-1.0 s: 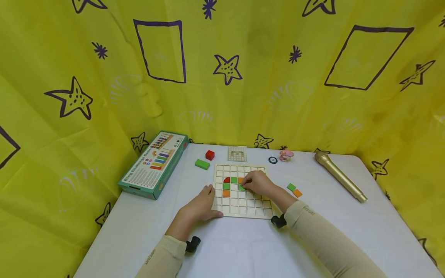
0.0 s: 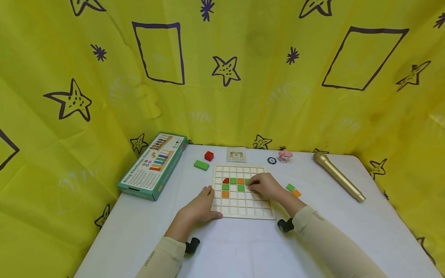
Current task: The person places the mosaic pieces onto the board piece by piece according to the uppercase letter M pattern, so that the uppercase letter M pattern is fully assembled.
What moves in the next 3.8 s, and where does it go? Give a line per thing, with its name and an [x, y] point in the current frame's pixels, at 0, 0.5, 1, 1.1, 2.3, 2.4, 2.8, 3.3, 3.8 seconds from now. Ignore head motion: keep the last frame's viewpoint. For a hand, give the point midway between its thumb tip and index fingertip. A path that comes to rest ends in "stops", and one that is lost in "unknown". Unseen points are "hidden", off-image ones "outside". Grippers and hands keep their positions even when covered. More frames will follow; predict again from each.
green square mosaic tile: [290, 188] [290, 188] hidden hidden [289, 187] [290, 187] [289, 187] [288, 186] [280, 186]
right hand: [251, 188] [262, 185] [274, 182] [276, 181] [293, 188] [293, 188] [292, 188] [290, 187] [284, 185]

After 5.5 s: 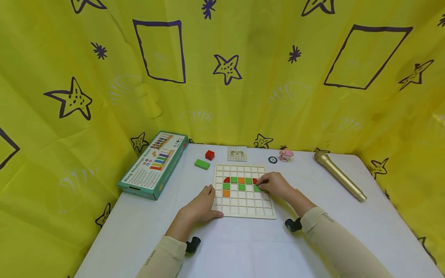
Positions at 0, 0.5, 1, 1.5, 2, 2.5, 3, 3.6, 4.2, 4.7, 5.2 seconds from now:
orange square mosaic tile: [298, 193] [298, 193] [298, 193] hidden hidden hidden hidden [298, 190] [294, 189] [284, 189] [275, 190]
right hand: [261, 187] [261, 188] [262, 188] [268, 187] [281, 187] [291, 187] [298, 192] [298, 193] [295, 190] [288, 189] [278, 191]

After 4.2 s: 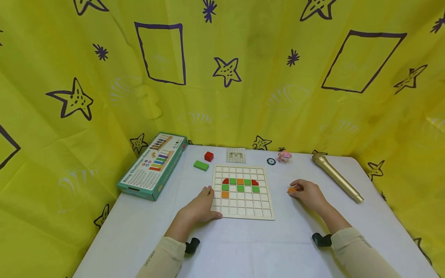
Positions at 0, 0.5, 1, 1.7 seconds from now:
orange square mosaic tile: [292, 190] [283, 191] [273, 191] [258, 195]
right hand: [293, 191] [286, 190] [277, 192] [261, 195]

